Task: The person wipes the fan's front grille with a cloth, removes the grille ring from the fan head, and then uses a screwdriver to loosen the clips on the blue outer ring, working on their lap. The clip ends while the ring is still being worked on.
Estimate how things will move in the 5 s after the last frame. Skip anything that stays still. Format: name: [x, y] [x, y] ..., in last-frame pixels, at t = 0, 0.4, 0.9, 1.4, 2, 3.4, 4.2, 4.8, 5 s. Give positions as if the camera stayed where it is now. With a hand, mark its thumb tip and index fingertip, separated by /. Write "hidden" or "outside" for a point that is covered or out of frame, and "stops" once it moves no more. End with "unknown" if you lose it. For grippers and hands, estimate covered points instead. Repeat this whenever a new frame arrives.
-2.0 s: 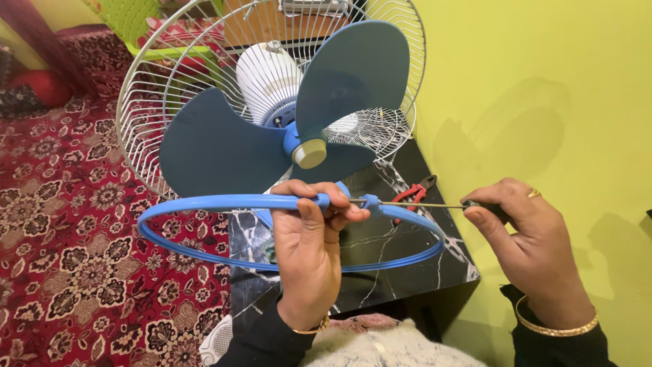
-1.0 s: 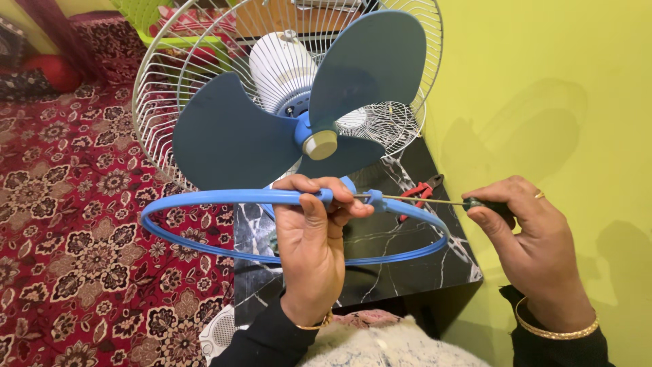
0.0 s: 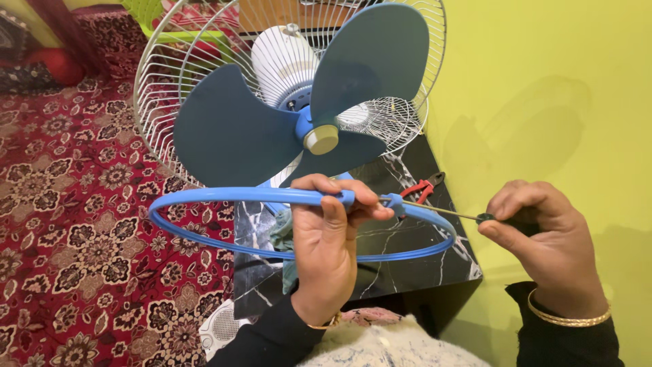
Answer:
blue plastic fan ring: [273, 196] [279, 236] [263, 199] [260, 200] [256, 204] [240, 193] [256, 185] [307, 179] [305, 180]
green-handled screwdriver: [481, 218] [477, 215] [466, 212] [465, 211] [459, 207] [441, 208] [465, 222] [491, 226] [488, 231]
left hand: [328, 201]/[336, 189] [368, 210]/[358, 190] [346, 197]/[340, 181] [343, 199]/[337, 183] [337, 203]/[331, 187] [313, 196]/[310, 182] [344, 198]/[342, 183] [391, 197]/[387, 182] [391, 195]/[389, 182]
right hand: [484, 228]/[503, 214] [469, 229]/[477, 208] [475, 224]/[471, 211] [478, 193]/[476, 187] [498, 188]/[481, 171] [460, 212]/[473, 194] [508, 226]/[516, 212] [532, 238]/[539, 229] [529, 245]/[533, 228]

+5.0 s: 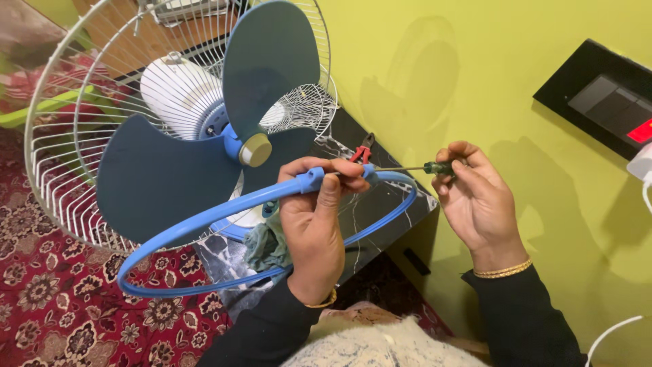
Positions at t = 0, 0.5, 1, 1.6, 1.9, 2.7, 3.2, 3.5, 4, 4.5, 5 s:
blue plastic fan ring: [250, 201] [243, 205] [242, 213] [274, 249] [281, 263] [275, 264] [278, 246] [284, 214] [306, 222] [322, 232] [329, 241]
green-handled screwdriver: [426, 167] [455, 159] [410, 184] [431, 178] [417, 191] [433, 154] [444, 111] [467, 121] [473, 175] [395, 185] [396, 188]
left hand: [332, 177]/[325, 166] [328, 177]/[319, 165] [335, 183]/[327, 168] [376, 202]/[367, 191] [373, 197]/[363, 192] [351, 199]/[341, 189] [352, 173]/[345, 149] [373, 142]/[366, 127] [391, 143]/[382, 132] [394, 157]/[388, 141] [400, 163]/[395, 144]
right hand: [460, 163]/[456, 148] [498, 145]/[485, 142] [373, 182]/[364, 170] [410, 168]/[406, 162] [394, 183]/[392, 175] [412, 147]/[411, 128] [431, 107]/[467, 64] [456, 108]/[453, 102] [590, 289]/[514, 262] [434, 278]/[430, 271] [411, 273]/[418, 276]

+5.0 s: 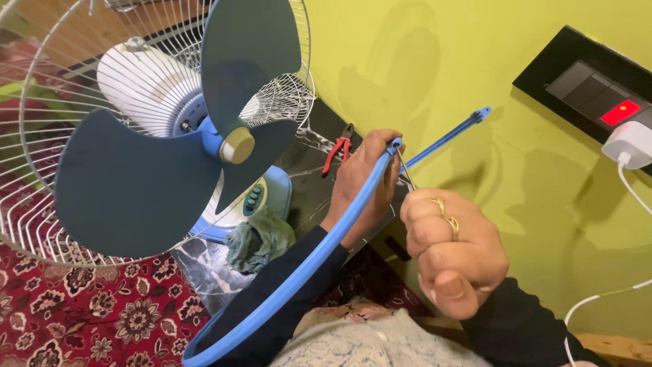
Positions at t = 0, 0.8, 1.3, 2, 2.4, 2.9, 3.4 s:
blue plastic fan ring: [331, 240] [361, 258] [373, 251] [350, 263] [349, 260] stops
green-handled screwdriver: [412, 183] [424, 175] [432, 170] [425, 183] [403, 241] [412, 208] [411, 205]
left hand: [399, 155]/[395, 135] [393, 172]/[397, 150] [405, 176]/[399, 146] [423, 181]/[422, 157] [410, 168]/[404, 153] [409, 164]/[398, 152] [406, 165]/[398, 154]
right hand: [441, 273]/[438, 272] [427, 181]/[433, 201] [449, 267]/[444, 258] [370, 270]/[398, 268] outside/[406, 334] [412, 326]/[421, 306] [420, 320]/[426, 302]

